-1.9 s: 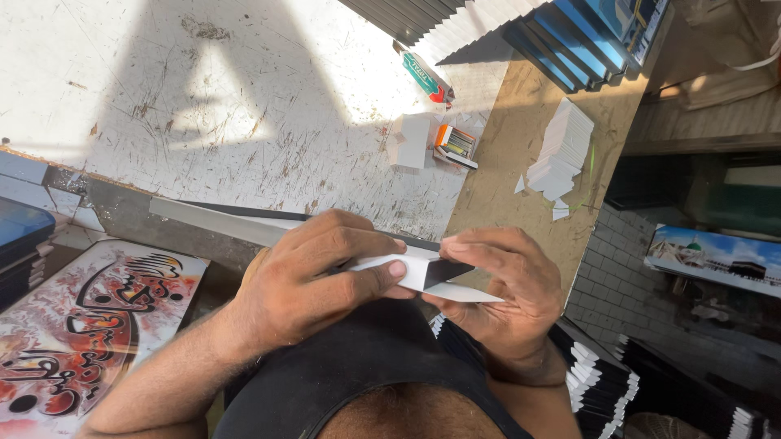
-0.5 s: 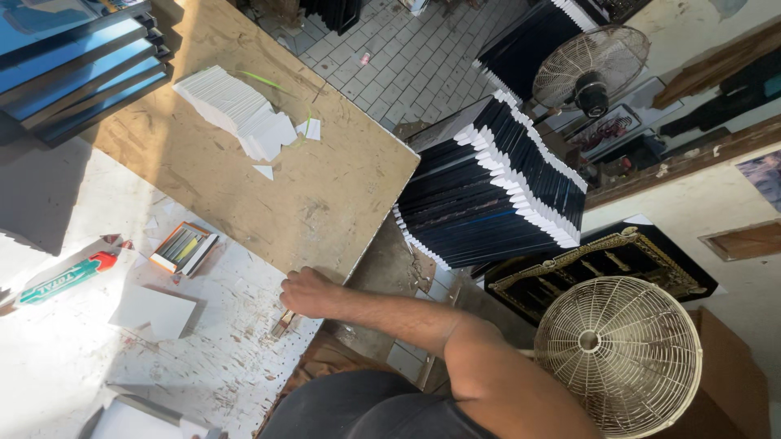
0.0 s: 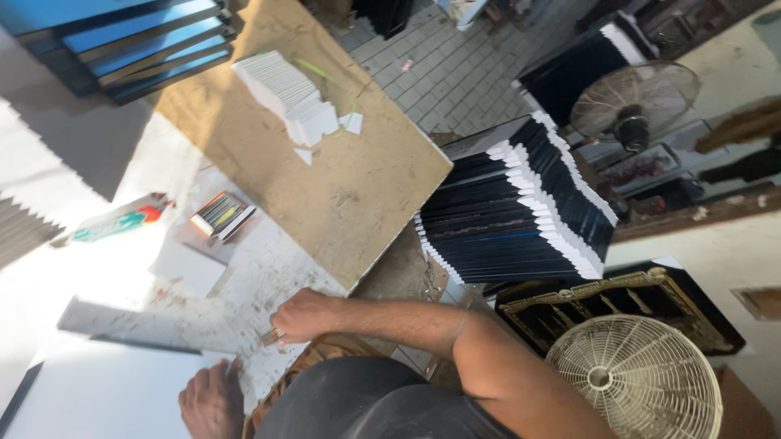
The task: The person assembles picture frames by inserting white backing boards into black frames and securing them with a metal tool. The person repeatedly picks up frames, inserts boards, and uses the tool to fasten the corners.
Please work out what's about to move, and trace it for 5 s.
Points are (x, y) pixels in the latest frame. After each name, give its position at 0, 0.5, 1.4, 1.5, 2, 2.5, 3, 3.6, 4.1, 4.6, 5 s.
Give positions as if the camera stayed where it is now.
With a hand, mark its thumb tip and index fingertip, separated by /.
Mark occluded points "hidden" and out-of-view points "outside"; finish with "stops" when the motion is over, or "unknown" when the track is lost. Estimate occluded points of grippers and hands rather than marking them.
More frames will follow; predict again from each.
black picture frame with green-domed mosque print: (116, 396) outside outside outside outside outside outside outside outside outside outside
metal stapler: (273, 335) (192, 433) outside outside outside outside stops
white paper corner protector: hidden hidden hidden hidden (223, 380) (186, 387) outside hidden hidden hidden hidden
white paper corner protector: hidden hidden hidden hidden hidden hidden (177, 306) (158, 337) outside outside outside
left hand: (233, 360)/(225, 359) (243, 386)/(226, 392) (245, 384)/(229, 390) (247, 383)/(228, 389) outside outside outside outside outside outside outside
right hand: (283, 342)/(289, 321) (271, 369)/(286, 343) (252, 377)/(270, 355) (252, 376)/(269, 355) (276, 360)/(292, 328) (204, 311)/(188, 301) (210, 311)/(195, 303) (159, 325)/(158, 322) outside outside outside

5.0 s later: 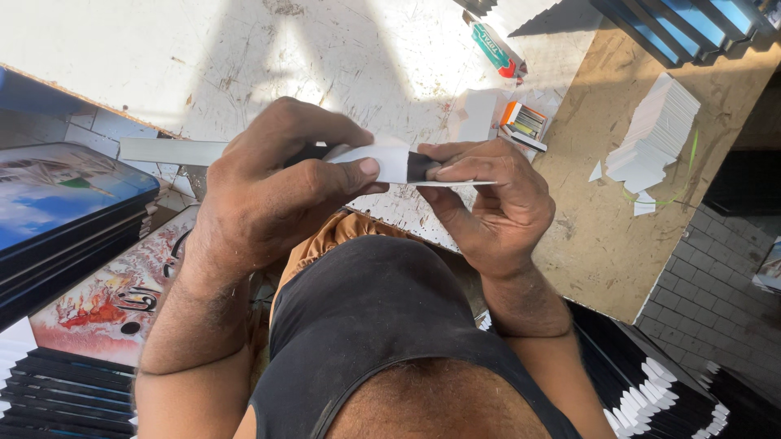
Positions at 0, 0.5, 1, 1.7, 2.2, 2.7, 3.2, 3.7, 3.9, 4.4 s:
black picture frame with green-domed mosque print: (305, 156) (276, 161) (294, 154) (305, 122) (298, 132) (304, 137) (303, 136) (294, 124) (307, 111) (325, 97)
metal stapler: (467, 226) (467, 226) (435, 205) (423, 197) (434, 209) (416, 206) (416, 208) (423, 219) (426, 222) (432, 231)
white paper corner protector: hidden hidden hidden (350, 17) hidden hidden hidden hidden hidden (326, 24)
white paper corner protector: (388, 165) (413, 209) (385, 193) (402, 181) (398, 185) (396, 184) (395, 184) (394, 183) hidden hidden
left hand: (387, 193)/(372, 171) (394, 236)/(387, 203) (364, 210)/(368, 173) (399, 197)/(394, 191) (401, 202)/(393, 195) (406, 203)/(393, 199) (400, 208)/(392, 198) (256, 155)/(226, 143) (269, 158)/(230, 132) (330, 131)/(311, 106)
right hand: (415, 185)/(441, 166) (429, 177)/(421, 196) (385, 146)/(386, 177) (419, 209)/(438, 205) (428, 219)/(452, 220) (411, 216)/(435, 216) (412, 213)/(434, 219) (415, 212)/(433, 179) (402, 183)/(399, 171) (441, 128)/(439, 114)

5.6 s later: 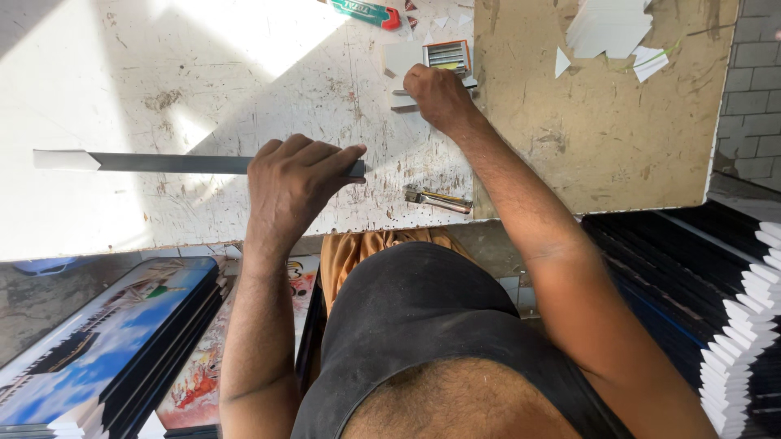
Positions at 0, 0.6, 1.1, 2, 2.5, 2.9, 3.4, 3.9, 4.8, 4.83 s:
black picture frame with green-domed mosque print: (214, 163) (266, 141) (321, 139) (329, 145) (329, 157) (307, 156) (294, 178) (272, 182) (278, 198) (278, 199)
white paper corner protector: hidden hidden hidden hidden hidden hidden (204, 157) (172, 195) (182, 205) (183, 206)
white paper corner protector: hidden hidden hidden hidden hidden hidden (360, 88) (313, 82) (317, 94) (318, 95)
white paper corner protector: (403, 61) (447, 100) (419, 131) (427, 140) (427, 155) (419, 160) (400, 187) (390, 183) hidden hidden
left hand: (360, 176)/(358, 154) (397, 146)/(393, 117) (417, 135)/(414, 93) (420, 144)/(415, 142) (422, 165)/(418, 153) (413, 173)/(428, 142) (396, 202)/(391, 192) (394, 201)/(386, 195) (407, 206)/(393, 202) (407, 207)/(393, 202)
right hand: (420, 82)/(416, 88) (472, 133)/(471, 125) (426, 151)/(437, 137) (430, 154)/(437, 140) (426, 137)/(413, 152) (401, 141)/(406, 163) (442, 199)/(462, 166) (431, 209)/(457, 202) (414, 213)/(436, 206) (414, 212)/(436, 206)

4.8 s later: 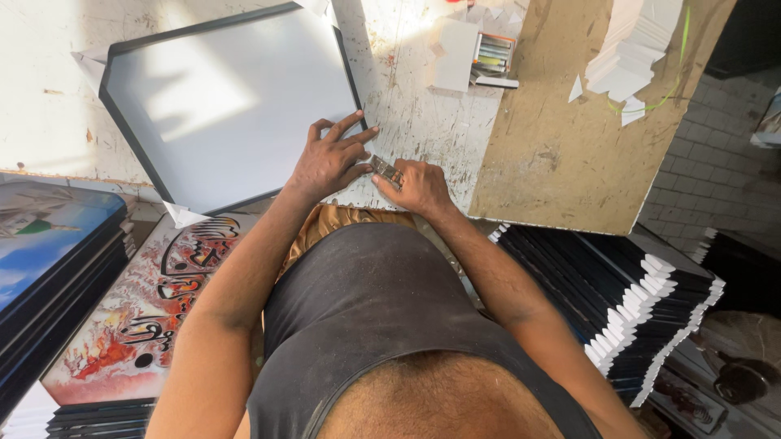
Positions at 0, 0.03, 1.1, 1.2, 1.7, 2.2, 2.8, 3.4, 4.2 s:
black picture frame with green-domed mosque print: (229, 110) (229, 110) (236, 121) (236, 118) (161, 171) (289, 26) hidden outside outside
metal stapler: (386, 171) (387, 171) (408, 169) (421, 166) (420, 172) (419, 179) stops
white paper corner protector: hidden hidden (362, 156) (362, 153) (330, 195) outside outside outside outside
left hand: (373, 171)/(359, 162) (373, 171)/(360, 162) (345, 180)/(344, 152) (329, 181)/(320, 166) (263, 209)/(232, 185) (156, 139)/(39, 120) (303, 157)/(252, 83) (304, 156)/(258, 88) (307, 148)/(258, 80)
right hand: (377, 180)/(400, 180) (377, 179)/(400, 180) (397, 179)/(420, 177) (406, 178)/(429, 170) (372, 176)/(389, 109) (445, 142)/(465, 120) unknown

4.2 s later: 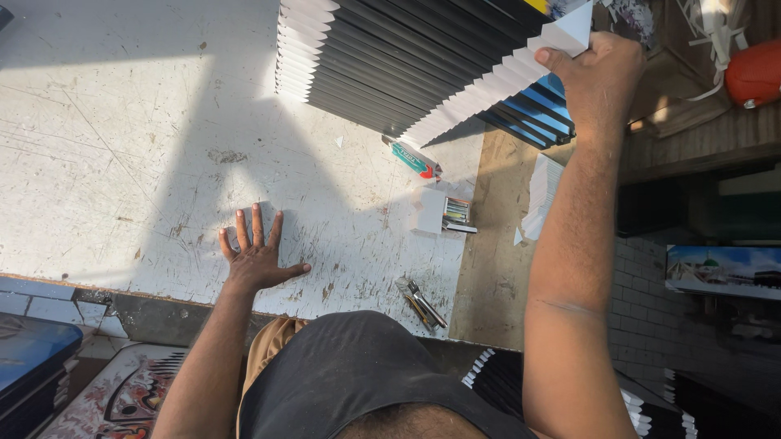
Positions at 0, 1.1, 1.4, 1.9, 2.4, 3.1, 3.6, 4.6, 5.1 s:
black picture frame with Kaaba and clock tower print: (570, 84) (570, 84) (570, 84) (570, 84) (546, 61) (598, 142) (493, 175) (336, 225) (320, 180)
white paper corner protector: hidden hidden hidden hidden hidden hidden hidden (390, 179) (374, 220)
left hand: (309, 273)/(279, 216) (286, 255)/(259, 196) (286, 235)/(254, 199) (332, 253)/(296, 221) (365, 253)/(320, 226) (319, 219)/(277, 194) (291, 134)/(298, 154) (301, 256)/(308, 224) (362, 259)/(341, 194)
right hand: (541, 50)/(558, 51) (514, 39)/(529, 41) (437, 165)/(494, 115) (518, 161)/(520, 158) (570, 109)/(565, 111) (602, 222)/(580, 216) (496, 251)/(481, 239) (403, 181)/(400, 178) (395, 240)/(409, 225)

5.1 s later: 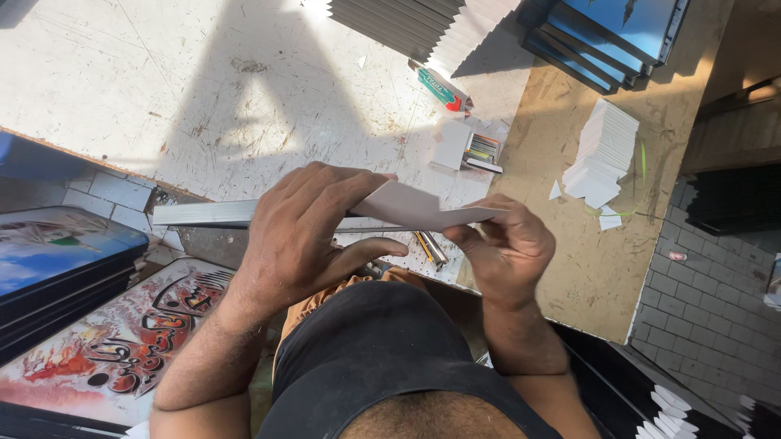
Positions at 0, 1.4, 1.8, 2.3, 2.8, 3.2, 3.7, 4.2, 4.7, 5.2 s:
black picture frame with Kaaba and clock tower print: (287, 216) (351, 194) (356, 159) (315, 150) (305, 151) (302, 151) (297, 155) (292, 167) (290, 173) (303, 251)
metal stapler: (430, 248) (430, 248) (430, 248) (432, 222) (406, 232) (402, 232) (404, 233) (408, 238) (444, 254) (444, 254)
white paper corner protector: (421, 207) (396, 257) (313, 154) (378, 220) hidden hidden hidden (384, 225) (386, 228) (440, 217)
left hand: (403, 254)/(381, 179) (390, 277)/(396, 225) (304, 166)/(296, 139) (383, 233)/(373, 229) (388, 237)/(378, 229) (389, 235)/(379, 229) (390, 235)/(378, 230) (385, 244)/(377, 223) (275, 276)/(275, 271) (277, 295)/(253, 277)
right hand: (447, 228)/(465, 211) (398, 228)/(387, 248) (442, 172)/(450, 179) (418, 230)/(438, 233) (401, 243)/(421, 244) (397, 243)/(415, 239) (396, 241)/(413, 239) (401, 245)/(420, 245) (452, 192)/(474, 183) (478, 157)/(473, 155)

